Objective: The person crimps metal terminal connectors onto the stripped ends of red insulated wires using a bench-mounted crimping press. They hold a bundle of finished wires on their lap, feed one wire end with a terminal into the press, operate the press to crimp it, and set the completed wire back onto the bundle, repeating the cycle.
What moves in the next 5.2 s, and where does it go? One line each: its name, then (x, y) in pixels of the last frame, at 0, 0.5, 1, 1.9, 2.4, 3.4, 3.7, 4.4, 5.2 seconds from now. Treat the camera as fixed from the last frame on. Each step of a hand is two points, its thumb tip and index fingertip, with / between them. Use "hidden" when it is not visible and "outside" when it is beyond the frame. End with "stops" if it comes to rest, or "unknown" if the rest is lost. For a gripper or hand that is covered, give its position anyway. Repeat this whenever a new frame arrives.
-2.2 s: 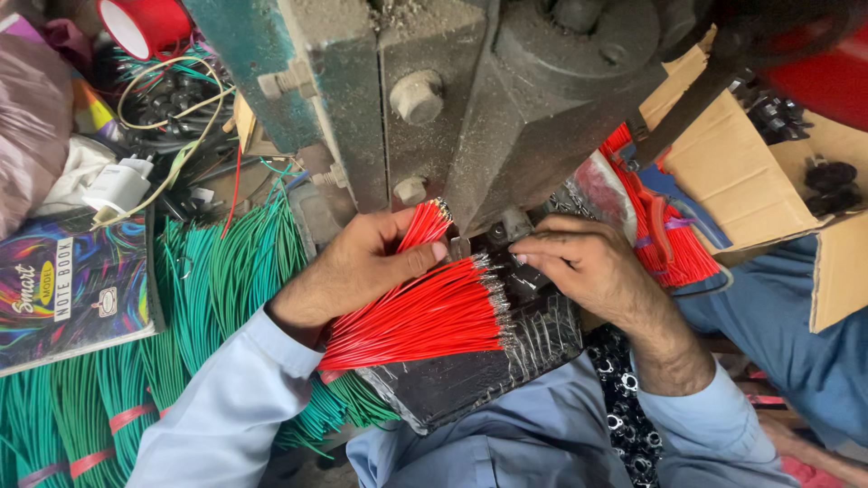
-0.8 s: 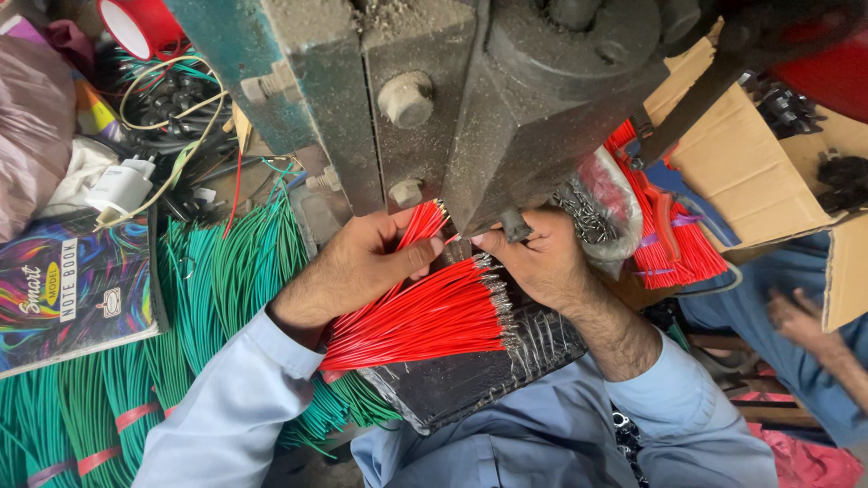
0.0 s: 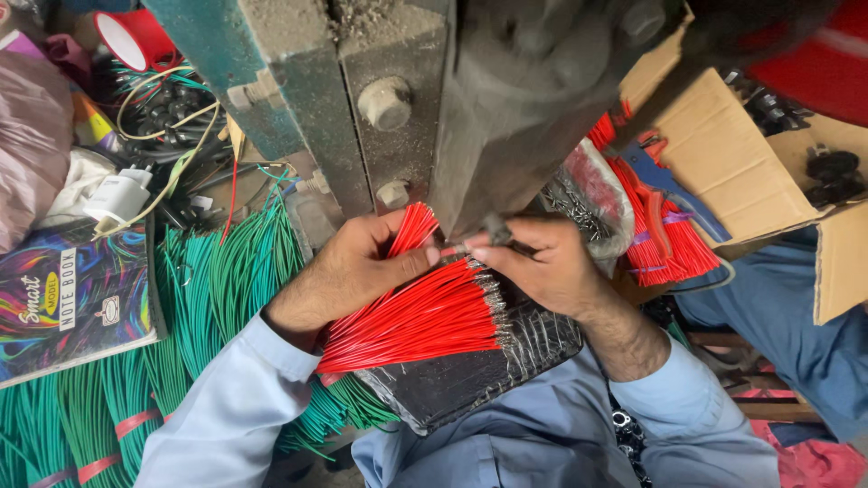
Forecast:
right hand: (485, 258)/(477, 245) (532, 277)/(529, 268) (493, 240)/(494, 230) (476, 239)/(485, 242) (523, 275)/(516, 264) (485, 237)/(484, 234) (480, 249)/(476, 241) (522, 240)/(514, 227) (474, 240)/(483, 241)

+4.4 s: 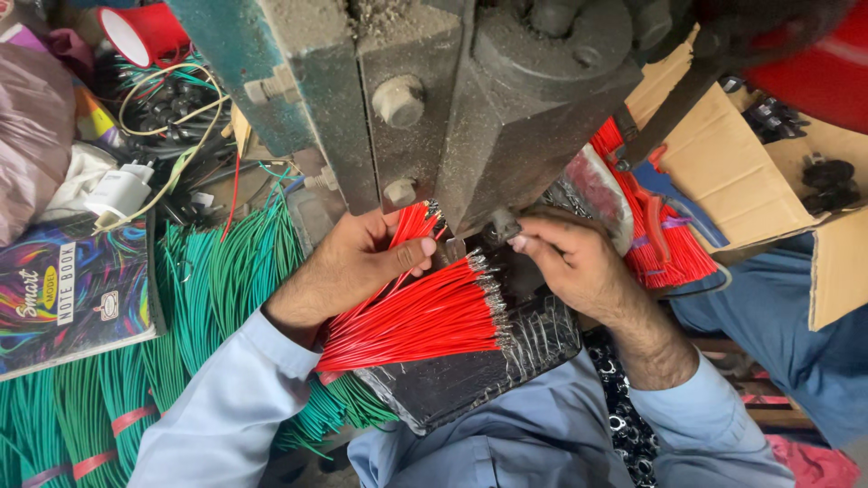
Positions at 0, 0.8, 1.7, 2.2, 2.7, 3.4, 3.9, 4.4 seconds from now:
bundle of red wires: (411, 316) (409, 318) (412, 314) (420, 332) (420, 329) (411, 331) stops
left hand: (430, 244)/(435, 246) (429, 248)/(437, 249) (429, 256)/(436, 250) (444, 302)/(442, 281) (441, 285)/(436, 269) (432, 263)/(438, 253) stops
right hand: (521, 243)/(514, 229) (473, 242)/(482, 242) (570, 217)/(558, 205) (560, 247)/(551, 232) (549, 266)/(536, 255) (515, 247)/(506, 237) (476, 249)/(481, 248) (484, 262)/(478, 251)

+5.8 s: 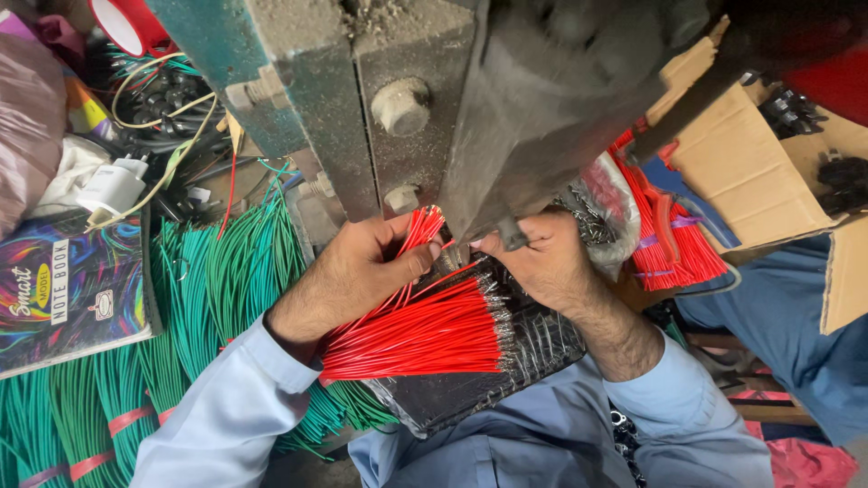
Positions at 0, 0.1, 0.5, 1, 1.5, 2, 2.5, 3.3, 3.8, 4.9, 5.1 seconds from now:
left hand: (434, 253)/(445, 243) (433, 252)/(432, 258) (432, 259)/(445, 251) (435, 265)/(446, 254) (433, 255)/(446, 240) (439, 251)/(445, 248) stops
right hand: (480, 243)/(495, 249) (494, 234)/(488, 232) (511, 257)/(510, 249) (517, 255)/(524, 248) (494, 240)/(487, 223) (478, 242)/(483, 244) (476, 238)/(477, 234) (540, 267)/(537, 257) (489, 241)/(487, 233) (520, 277)/(514, 267) (518, 255)/(518, 249)

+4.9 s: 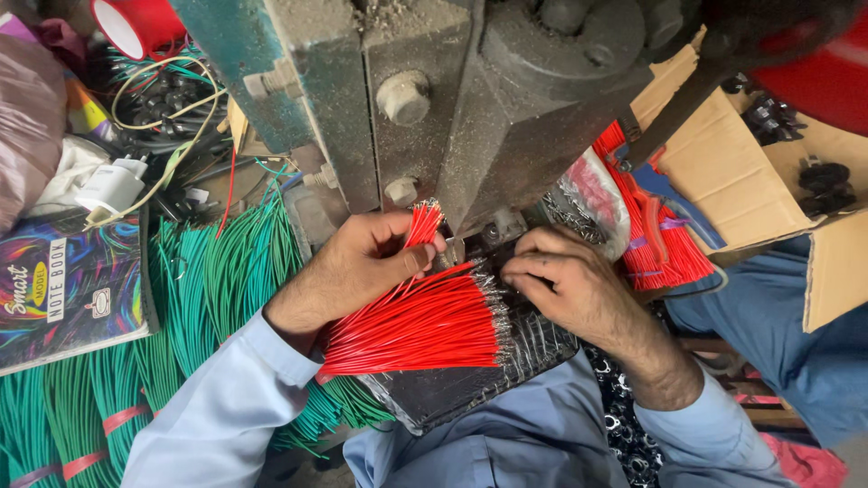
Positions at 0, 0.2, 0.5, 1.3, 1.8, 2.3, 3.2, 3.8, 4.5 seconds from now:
right hand: (514, 278)/(508, 268) (512, 257)/(512, 251) (527, 263)/(523, 250) (474, 243)/(477, 240) (471, 246)/(475, 240) (523, 290)/(520, 278) (476, 244)/(482, 243) (491, 262)/(481, 250) (524, 280)/(520, 260)

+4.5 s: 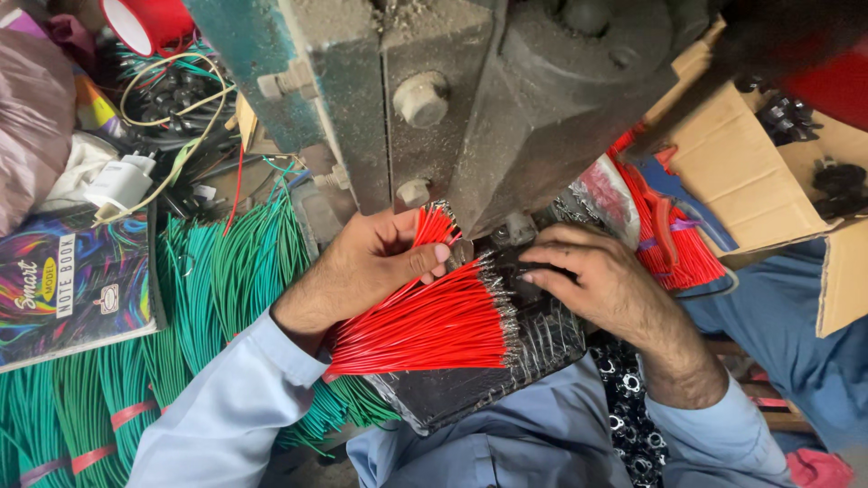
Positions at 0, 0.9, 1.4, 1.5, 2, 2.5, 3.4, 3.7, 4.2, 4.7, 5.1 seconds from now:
bundle of red wires: (418, 323) (418, 323) (419, 322) (418, 322) (416, 321) (418, 321) (419, 322) (418, 322) (416, 320) (406, 318) (401, 316)
left hand: (443, 252)/(452, 252) (443, 253)/(453, 245) (436, 247)/(445, 248) (438, 248)/(446, 250) (434, 250)/(440, 251) (441, 248)/(452, 244) (440, 248)/(446, 245) (439, 249)/(444, 246) (440, 259)/(443, 254) (415, 261)/(416, 255) (416, 258)/(414, 254)
right hand: (531, 280)/(527, 260) (540, 261)/(535, 247) (491, 240)/(487, 234) (481, 243)/(487, 241) (481, 252)/(474, 241) (522, 260)/(522, 252) (488, 238)/(487, 235) (479, 245)/(488, 242) (478, 256)/(475, 247) outside outside

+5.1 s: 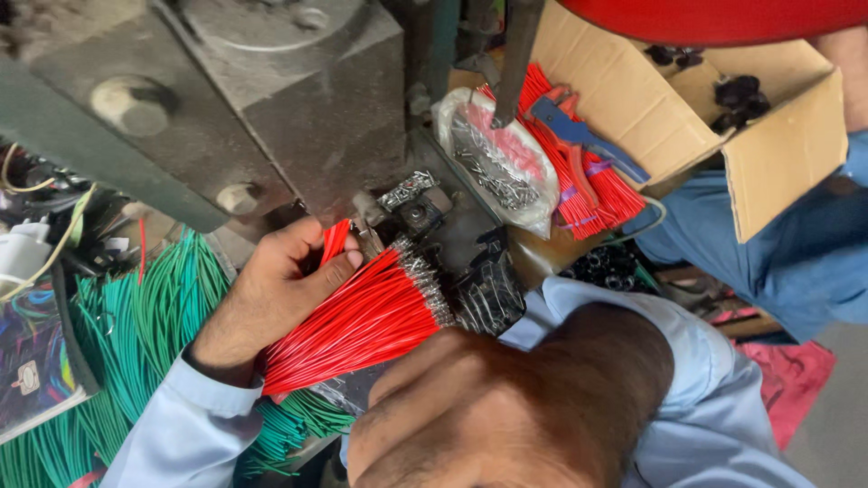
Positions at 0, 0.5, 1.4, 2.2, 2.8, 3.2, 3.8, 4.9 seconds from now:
bundle of red wires: (355, 320) (359, 323) (357, 320) (372, 317) (378, 321) (373, 328) stops
left hand: (356, 260)/(355, 256) (361, 261)/(362, 253) (366, 259)/(366, 252) (370, 244)/(379, 251) (389, 278)/(381, 270) (389, 270)/(391, 266) (375, 252)/(382, 247) (369, 254)/(376, 254)
right hand: outside outside outside/(430, 459) (482, 189)/(462, 151) (528, 191)/(512, 186) (517, 186)/(509, 179) (490, 231)/(482, 222) (421, 230)/(422, 231)

